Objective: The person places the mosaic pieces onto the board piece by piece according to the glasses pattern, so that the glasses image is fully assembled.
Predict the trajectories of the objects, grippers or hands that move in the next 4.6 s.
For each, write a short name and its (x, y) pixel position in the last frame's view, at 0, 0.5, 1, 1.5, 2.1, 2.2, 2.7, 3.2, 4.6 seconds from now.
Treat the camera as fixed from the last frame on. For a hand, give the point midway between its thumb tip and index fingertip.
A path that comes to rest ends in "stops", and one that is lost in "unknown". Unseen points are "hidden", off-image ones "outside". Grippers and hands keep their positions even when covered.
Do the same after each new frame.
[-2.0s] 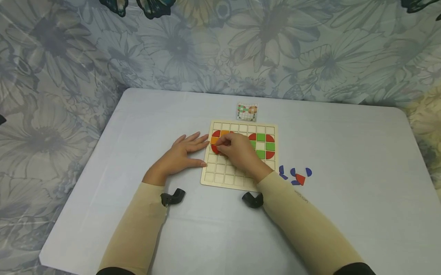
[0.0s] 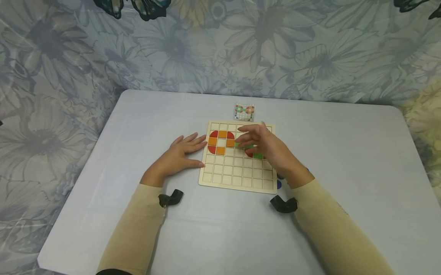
red quarter-circle piece: (298, 178) (298, 178) (298, 178) (298, 178) (298, 174) (298, 174) (298, 172) (301, 174) (295, 163)
right hand: (253, 126) (289, 132) (306, 148) (303, 173) (307, 177) (307, 177) (305, 174) (307, 174) (297, 166)

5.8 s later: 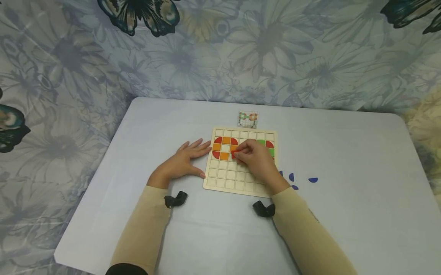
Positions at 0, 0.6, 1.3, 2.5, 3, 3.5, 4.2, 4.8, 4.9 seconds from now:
blue semicircle piece: (313, 180) (313, 180) (313, 180) (313, 180) (313, 180) (311, 174) (309, 173) (299, 171) (298, 172)
right hand: (241, 153) (240, 155) (236, 157) (313, 158) (320, 179) (319, 176) (316, 175) (306, 173) (304, 174)

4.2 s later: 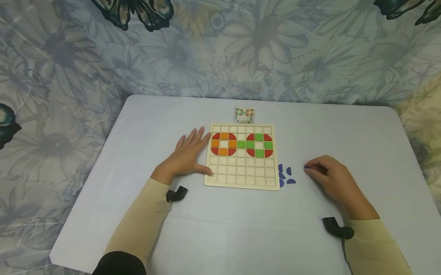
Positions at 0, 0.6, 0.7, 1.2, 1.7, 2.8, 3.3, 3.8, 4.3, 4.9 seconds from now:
blue semicircle piece: (307, 167) (297, 165) (295, 166) (280, 164) (249, 162) (216, 157) stops
right hand: (314, 170) (303, 168) (301, 168) (285, 167) (253, 166) (219, 158) (220, 159) (221, 161) (263, 157) (291, 165)

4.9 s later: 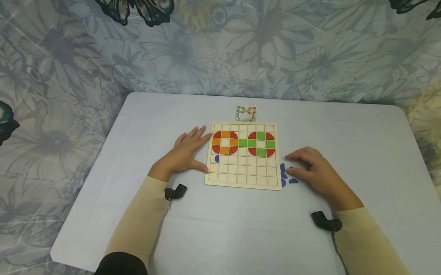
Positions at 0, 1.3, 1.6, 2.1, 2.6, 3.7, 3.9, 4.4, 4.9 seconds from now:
blue semicircle piece: (283, 167) (284, 164) (283, 163) (274, 160) (242, 160) (215, 168) stops
right hand: (294, 165) (294, 167) (293, 166) (283, 163) (250, 163) (220, 169) (220, 170) (222, 166) (233, 157)

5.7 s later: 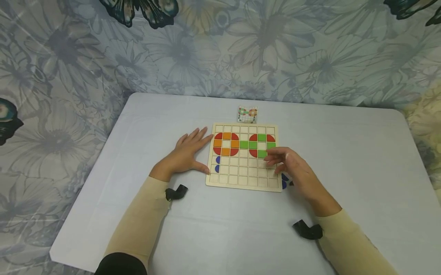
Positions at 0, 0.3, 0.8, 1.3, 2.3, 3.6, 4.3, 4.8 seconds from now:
blue semicircle piece: (293, 170) (293, 170) (293, 170) (293, 168) (297, 167) (286, 168) (250, 176) (227, 178)
right hand: (282, 153) (303, 152) (305, 158) (301, 170) (306, 172) (295, 173) (258, 180) (234, 181)

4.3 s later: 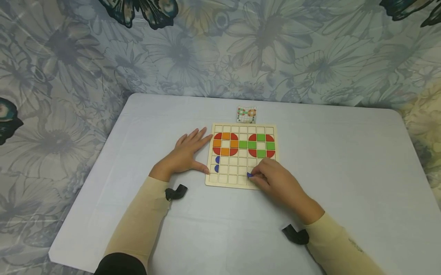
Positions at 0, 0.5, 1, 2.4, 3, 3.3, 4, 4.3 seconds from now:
blue semicircle piece: (249, 175) (227, 177) (222, 176) stops
right hand: (258, 179) (233, 181) (229, 179) (228, 179) (227, 176) (230, 173) (269, 166) (290, 161)

